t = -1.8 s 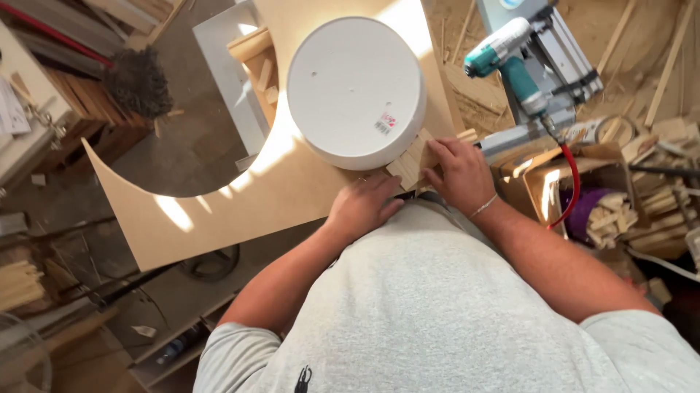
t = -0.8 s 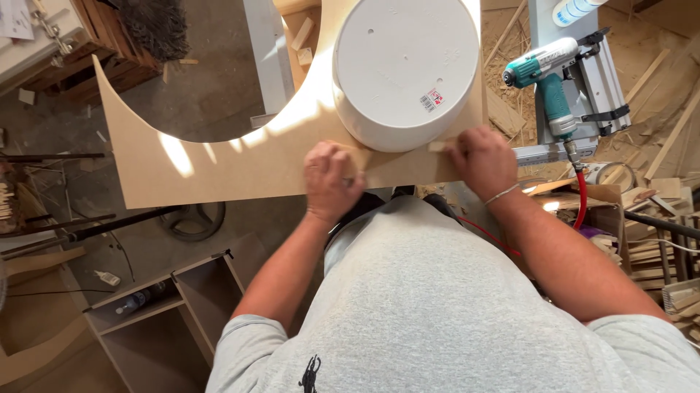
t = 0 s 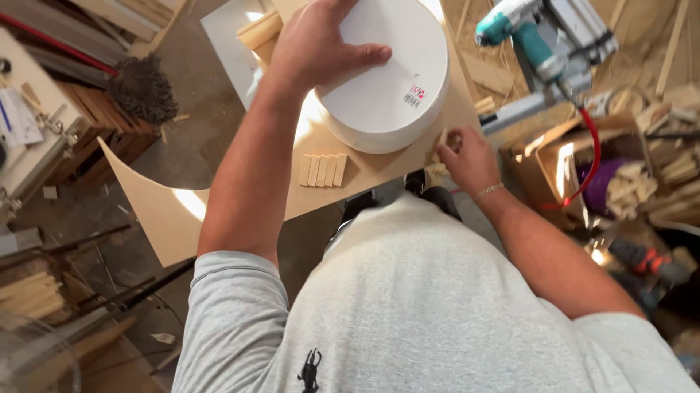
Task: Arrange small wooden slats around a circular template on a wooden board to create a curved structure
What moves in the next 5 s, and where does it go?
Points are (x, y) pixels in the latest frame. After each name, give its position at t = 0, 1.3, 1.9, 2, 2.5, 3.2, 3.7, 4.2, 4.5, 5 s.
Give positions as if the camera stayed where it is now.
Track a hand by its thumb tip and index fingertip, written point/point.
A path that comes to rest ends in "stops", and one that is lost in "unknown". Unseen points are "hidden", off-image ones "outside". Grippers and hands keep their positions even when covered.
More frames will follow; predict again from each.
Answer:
white plastic bucket: (385, 72) (395, 92) stops
small wooden slat: (443, 140) hidden (402, 168) stops
small wooden slat: (340, 170) hidden (346, 169) (349, 170) (355, 178) (381, 172) stops
left hand: (389, 55)/outside (365, 168)/(322, 128) (345, 185)/(339, 182) (353, 186)/(345, 186) (359, 189)/(354, 184) (387, 176)/(379, 176) (389, 179)/(377, 177) (390, 180)/(377, 179) (389, 182)/(376, 180) (390, 179)/(375, 170)
right hand: (441, 149)/(449, 140) (451, 177)/(451, 167) (416, 167)/(418, 171) (416, 167)/(418, 171) (416, 170)/(414, 163) (414, 172)/(419, 172) (409, 173)/(417, 170) stops

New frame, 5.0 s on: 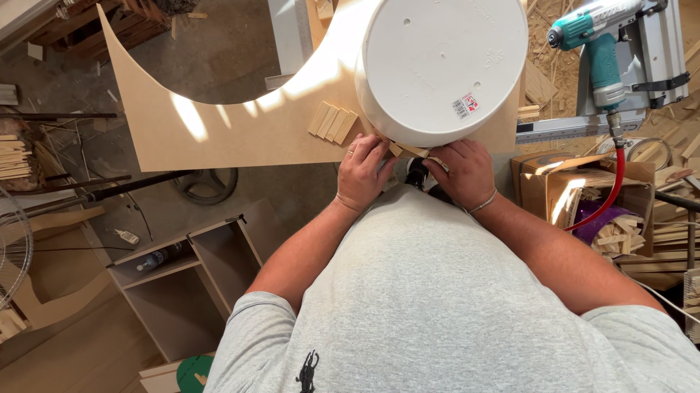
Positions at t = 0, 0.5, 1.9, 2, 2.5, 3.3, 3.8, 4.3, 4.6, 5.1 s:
small wooden slat: (346, 128) (346, 128) (346, 128) (346, 128) (346, 128) (346, 128) (346, 128) (346, 128) (346, 128) (381, 136)
left hand: (399, 158)/(388, 143) (397, 157)/(394, 148) (398, 156)/(396, 146) (398, 157)/(396, 147) (397, 157)/(397, 145) (398, 157)/(393, 146) (401, 158)/(395, 144) (402, 156)/(392, 143) (400, 156)/(390, 142) (356, 118)/(350, 105)

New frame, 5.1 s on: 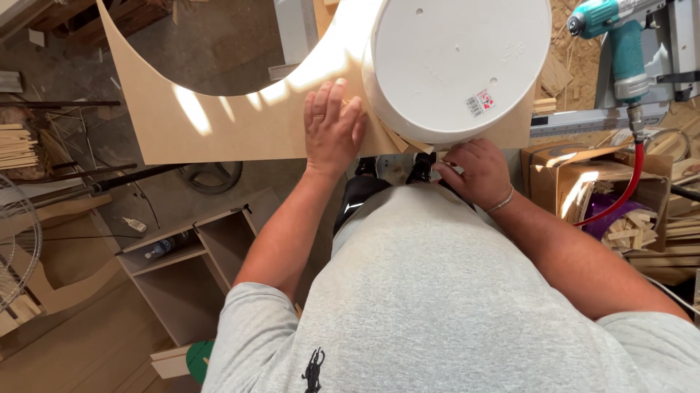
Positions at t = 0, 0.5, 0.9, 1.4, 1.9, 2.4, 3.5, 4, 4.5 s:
small wooden slat: (389, 131) (427, 140) (458, 148) (446, 149) (443, 148) hidden hidden hidden (449, 147)
left hand: (363, 113)/(357, 99) (433, 188)/(425, 183) (413, 166)/(403, 158) (402, 150)/(405, 148) (404, 147)/(406, 146) (404, 149)/(407, 143) (405, 149)/(404, 140) (408, 154)/(402, 139) (424, 159)/(409, 141)
right hand: (435, 162)/(446, 159) (424, 190)/(424, 166) (469, 158)/(472, 145) (446, 150)/(455, 147) (434, 156)/(453, 151) (443, 147)/(459, 147) (429, 154)/(451, 162) (432, 146)/(452, 156) (450, 149)/(463, 146)

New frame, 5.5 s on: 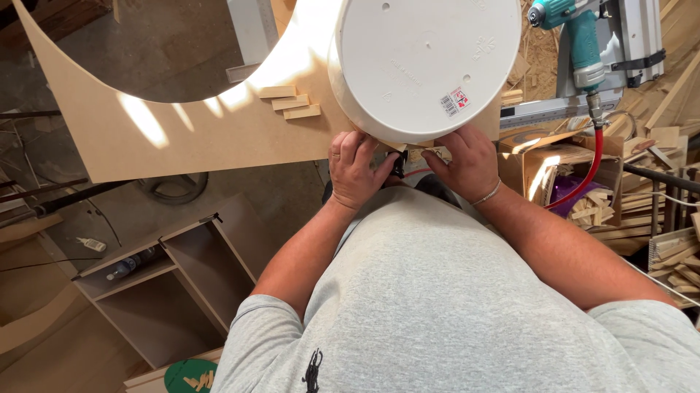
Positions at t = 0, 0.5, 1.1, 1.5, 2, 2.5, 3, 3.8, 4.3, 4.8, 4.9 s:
left hand: (396, 154)/(375, 139) (373, 144)/(361, 132) (371, 146)/(358, 130) (368, 146)/(360, 131) (370, 145)/(360, 130) (382, 160)/(373, 144) (385, 160)/(385, 144) (389, 166)/(386, 147) (395, 171)/(397, 152) (369, 148)/(360, 129) (368, 146)/(359, 129)
right hand: (425, 150)/(436, 139) (409, 161)/(401, 148) (410, 163)/(402, 150) (412, 163)/(407, 154) (413, 164)/(411, 158) (433, 147)/(441, 141) (431, 147)/(437, 140) (433, 142)/(444, 140) stops

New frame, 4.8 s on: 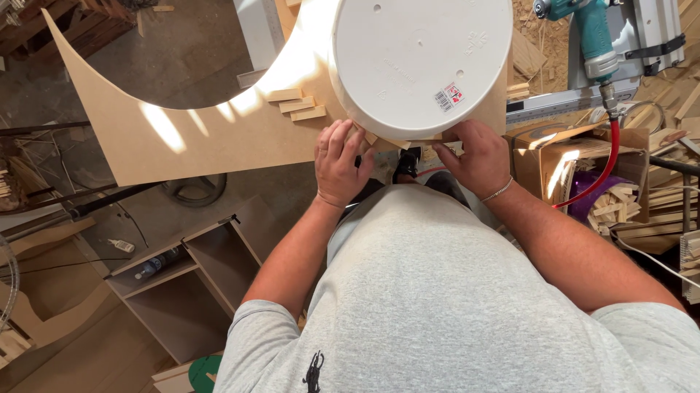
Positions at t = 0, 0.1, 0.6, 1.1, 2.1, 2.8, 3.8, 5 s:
left hand: (373, 147)/(364, 129) (373, 145)/(364, 129) (377, 146)/(367, 132) (341, 136)/(327, 118) (354, 158)/(357, 147) (364, 151)/(368, 149) (365, 142)/(364, 144) (360, 142)/(367, 138)
right hand: (435, 142)/(450, 138) (435, 142)/(451, 138) (434, 141)/(449, 137) (437, 142)/(450, 135) (396, 165)/(403, 162) (398, 157)/(405, 153) (400, 155)/(407, 150) (401, 152)/(410, 150)

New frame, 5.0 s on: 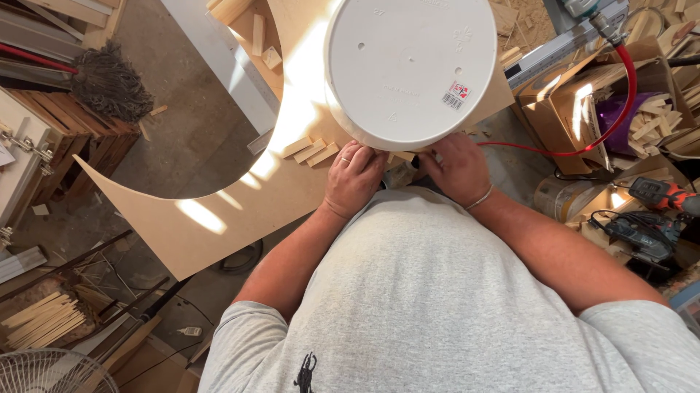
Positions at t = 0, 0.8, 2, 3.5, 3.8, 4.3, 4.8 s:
small wooden slat: (323, 155) (323, 155) (323, 155) hidden (327, 156) (377, 180) (425, 180)
left hand: (383, 159)/(388, 153) (377, 159)/(380, 150) (373, 159)/(378, 148) (351, 168)/(344, 152) (333, 169)/(327, 156) (373, 187)/(373, 183) (415, 203)/(415, 185)
right hand: (424, 153)/(432, 148) (405, 161)/(412, 149) (410, 156)/(415, 147) (425, 164)/(438, 150) (415, 179)/(421, 168) (398, 201)/(392, 179) (431, 183)/(429, 172)

